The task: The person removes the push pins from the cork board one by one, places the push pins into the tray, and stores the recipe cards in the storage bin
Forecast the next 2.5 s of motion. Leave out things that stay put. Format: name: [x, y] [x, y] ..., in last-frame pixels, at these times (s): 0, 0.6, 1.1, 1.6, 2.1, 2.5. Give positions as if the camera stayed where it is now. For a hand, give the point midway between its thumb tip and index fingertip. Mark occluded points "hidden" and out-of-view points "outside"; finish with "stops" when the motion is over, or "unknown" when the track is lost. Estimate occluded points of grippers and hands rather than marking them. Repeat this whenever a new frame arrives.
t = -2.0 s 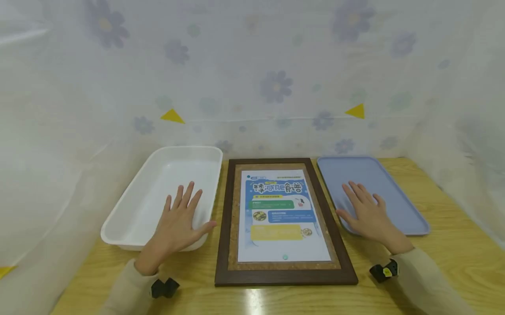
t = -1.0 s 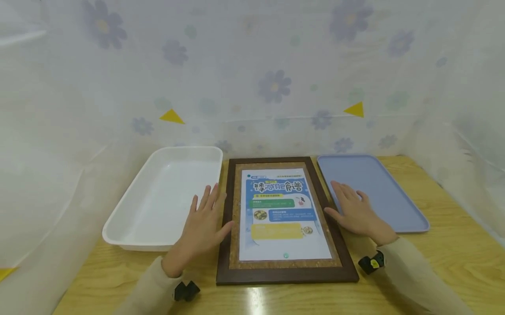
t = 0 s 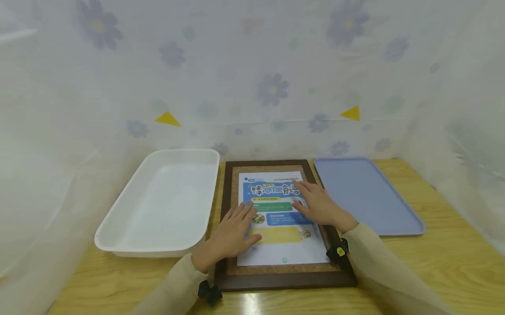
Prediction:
right hand: [296, 193] [277, 193] [261, 192] [259, 192] [255, 186] [254, 184]

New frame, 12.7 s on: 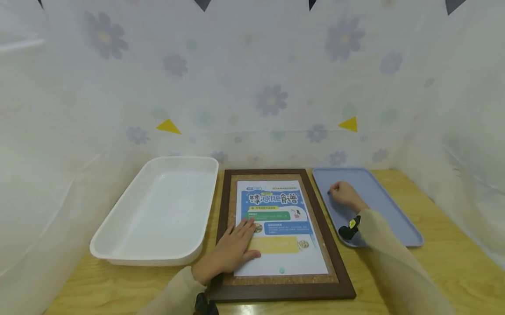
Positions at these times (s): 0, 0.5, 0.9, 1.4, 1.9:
right hand: [333, 191] [332, 189] [328, 190] [316, 188] [310, 185]

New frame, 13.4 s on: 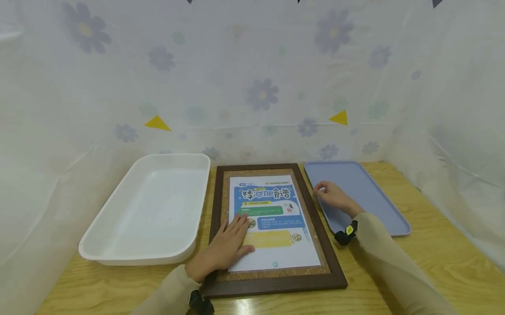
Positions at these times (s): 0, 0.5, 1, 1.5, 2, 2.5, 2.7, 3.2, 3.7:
right hand: [316, 192] [313, 194] [305, 201] [299, 211] [294, 225] [285, 243] [283, 247] [280, 260] [278, 265]

